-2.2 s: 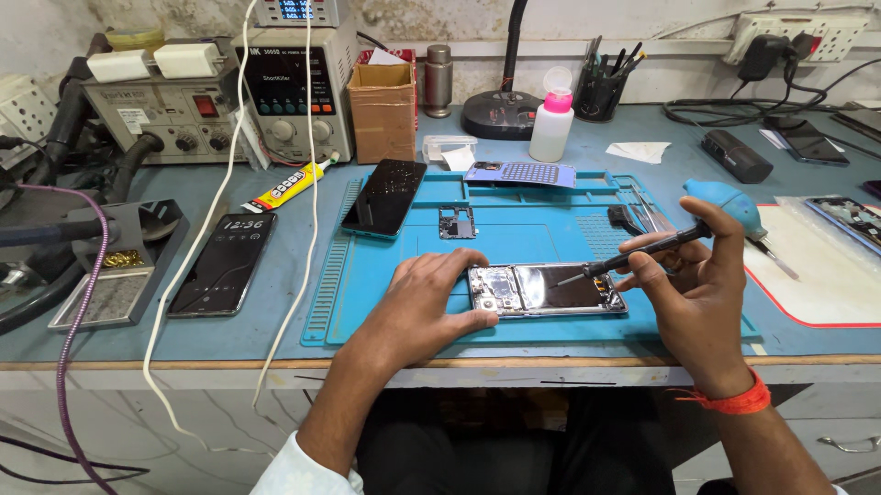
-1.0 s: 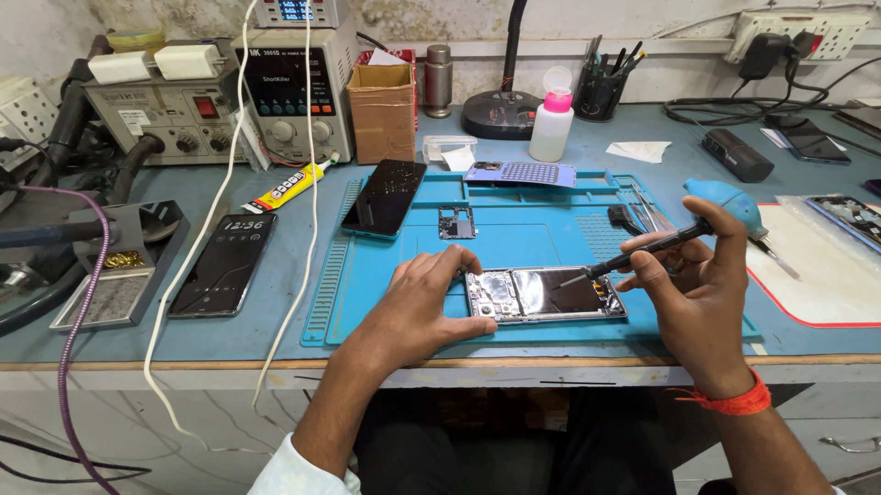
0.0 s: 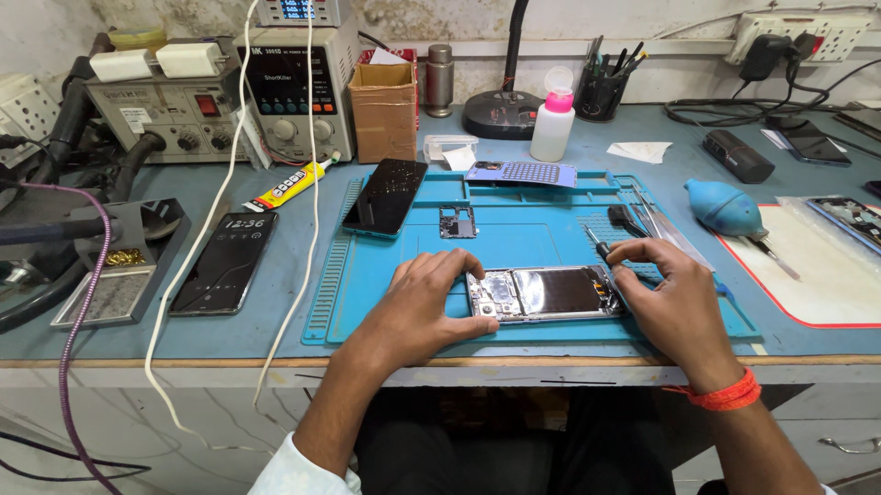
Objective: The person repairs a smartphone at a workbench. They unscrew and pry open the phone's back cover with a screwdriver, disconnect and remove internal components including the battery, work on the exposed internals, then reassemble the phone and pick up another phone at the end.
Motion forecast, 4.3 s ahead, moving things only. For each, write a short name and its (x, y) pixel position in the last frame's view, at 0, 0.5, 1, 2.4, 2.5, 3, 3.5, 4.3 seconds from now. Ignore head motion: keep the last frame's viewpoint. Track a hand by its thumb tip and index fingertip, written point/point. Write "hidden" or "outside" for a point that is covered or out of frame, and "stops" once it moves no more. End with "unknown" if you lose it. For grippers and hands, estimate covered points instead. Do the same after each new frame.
left hand: (497, 328)/(474, 280) (497, 328)/(474, 282) (499, 328)/(478, 281) (501, 322)/(482, 276) (502, 323)/(482, 276) (503, 324)/(483, 277) (503, 323)/(483, 279) (504, 325)/(491, 269)
right hand: (620, 267)/(616, 256) (616, 272)/(610, 268) (614, 291)/(628, 290) (642, 318)/(615, 297) (639, 315)/(613, 297) (641, 320)/(616, 303) (626, 293)/(622, 273) (559, 255)/(558, 224)

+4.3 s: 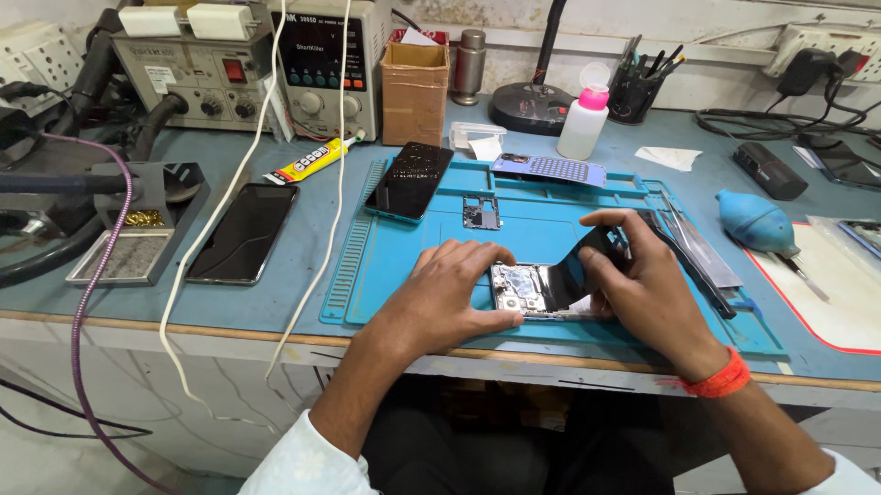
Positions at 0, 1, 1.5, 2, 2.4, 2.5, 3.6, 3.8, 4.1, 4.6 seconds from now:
opened smartphone with black flap: (562, 292) (552, 295) (567, 274) (562, 274) stops
left hand: (520, 322)/(509, 264) (517, 325)/(505, 269) (497, 292)/(498, 226) (541, 308)/(540, 290) (566, 302)/(565, 248) (568, 293)/(566, 249) (550, 288)/(548, 258) stops
right hand: (581, 255)/(582, 223) (554, 296)/(546, 223) (587, 312)/(589, 263) (610, 305)/(604, 291) (604, 336)/(596, 305) (601, 336)/(591, 305) (593, 339)/(583, 312) (590, 341)/(573, 311) (591, 339)/(584, 311) (589, 340)/(585, 314)

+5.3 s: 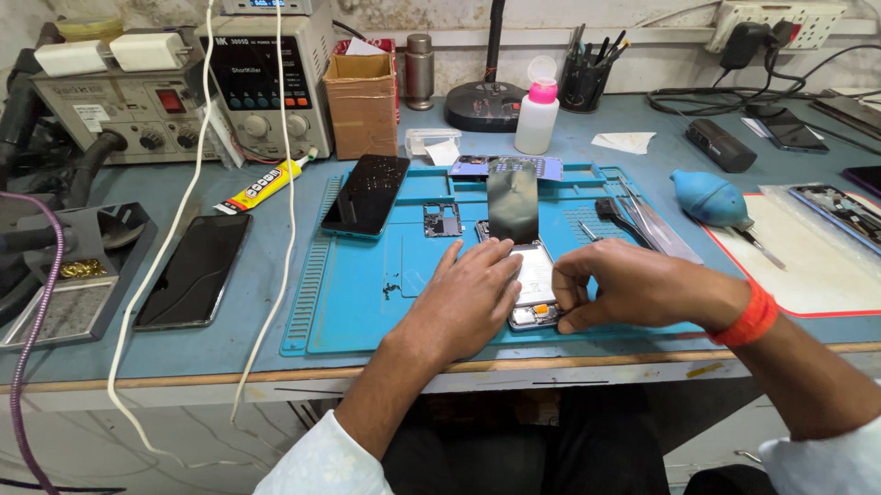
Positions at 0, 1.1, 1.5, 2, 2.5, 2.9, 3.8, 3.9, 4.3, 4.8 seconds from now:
black precision screwdriver: hidden hidden hidden hidden (619, 266) (659, 231) (623, 239) (624, 241) (624, 241) (615, 239)
small black speaker module: hidden (406, 275) (356, 287) stops
left hand: (517, 285)/(517, 256) (395, 272)/(397, 262) (342, 274)/(350, 270) (361, 273)/(367, 257) (513, 333)/(521, 316) (530, 290)/(545, 244) (542, 285)/(553, 244) (541, 287)/(552, 247) (544, 287)/(553, 248) (559, 286)/(575, 248)
right hand: (562, 335)/(571, 309) (554, 273)/(546, 227) (560, 270)/(546, 239) (579, 254)/(580, 236) (624, 280)/(644, 274) (658, 230)/(659, 225) (615, 247)/(639, 164) (616, 248)/(639, 163) (614, 249)/(638, 166) (603, 242)/(616, 173)

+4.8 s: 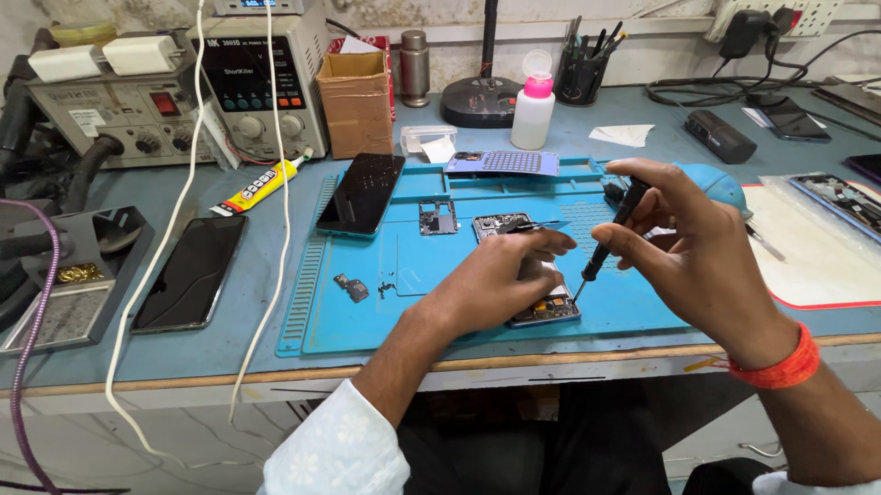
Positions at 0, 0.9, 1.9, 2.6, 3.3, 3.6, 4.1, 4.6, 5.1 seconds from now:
black precision screwdriver: (611, 234) (594, 234) (593, 234) (597, 232) (597, 235) (600, 234) (597, 238) (595, 238) (590, 238)
left hand: (557, 281)/(572, 243) (596, 290)/(600, 227) (600, 283)/(584, 217) (599, 278)/(580, 207) (599, 284)/(590, 206) (581, 281)/(577, 246) (558, 290)/(577, 269) (557, 294)/(573, 286) (559, 300)/(573, 296)
right hand: (599, 237)/(612, 167) (580, 246)/(584, 175) (579, 239)/(583, 178) (595, 244)/(584, 176) (596, 249)/(591, 177) (598, 254)/(593, 171) (594, 249)/(587, 172) (603, 244)/(588, 170) (594, 257)/(586, 174)

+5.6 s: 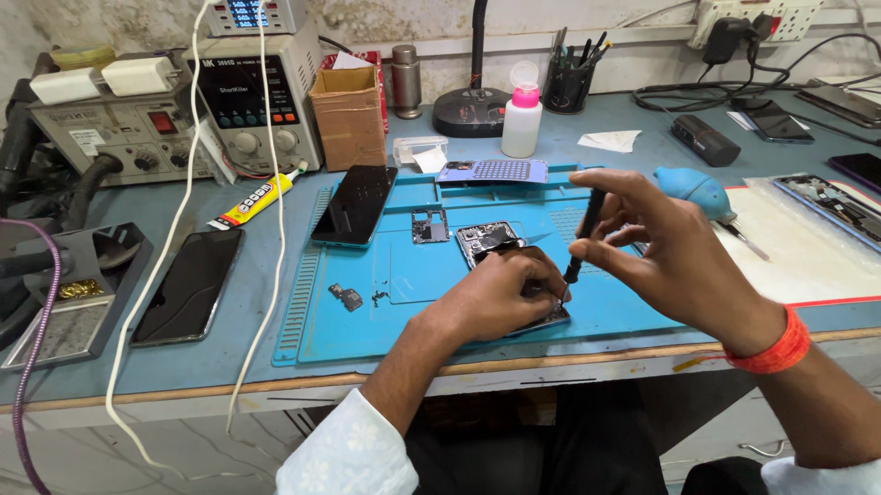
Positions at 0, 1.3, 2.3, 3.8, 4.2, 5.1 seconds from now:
black precision screwdriver: (582, 241) (589, 235) (569, 256) (525, 228) stops
left hand: (552, 305)/(564, 300) (560, 314)/(556, 299) (421, 306)/(416, 251) (482, 217)/(473, 207) stops
right hand: (578, 251)/(575, 178) (595, 251)/(595, 174) (577, 277)/(571, 260) (519, 260)/(517, 240) stops

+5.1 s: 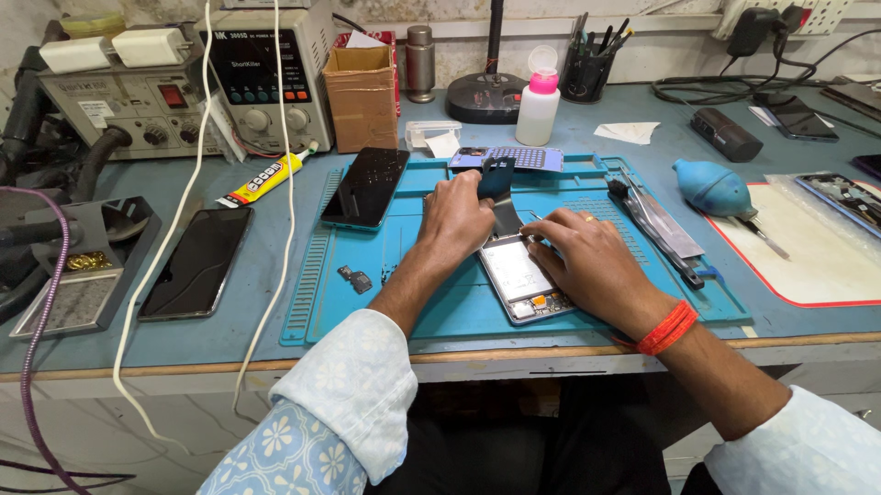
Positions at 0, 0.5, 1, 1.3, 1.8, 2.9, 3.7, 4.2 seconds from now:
black precision screwdriver: (537, 217) (537, 217) (537, 217) (537, 217) (537, 217) (537, 217) (577, 271) (585, 244)
left hand: (487, 203)/(481, 190) (487, 204)/(483, 193) (483, 201)/(480, 190) (487, 197)/(476, 189) (485, 193)/(471, 187) (484, 194)/(475, 182) (485, 184)/(446, 132) (508, 215)/(495, 167)
right hand: (529, 251)/(526, 234) (530, 251)/(525, 232) (529, 252)/(525, 232) (527, 250)/(522, 230) (531, 238)/(519, 229) (522, 234)/(525, 234) (588, 271)/(583, 263) (592, 264)/(582, 245)

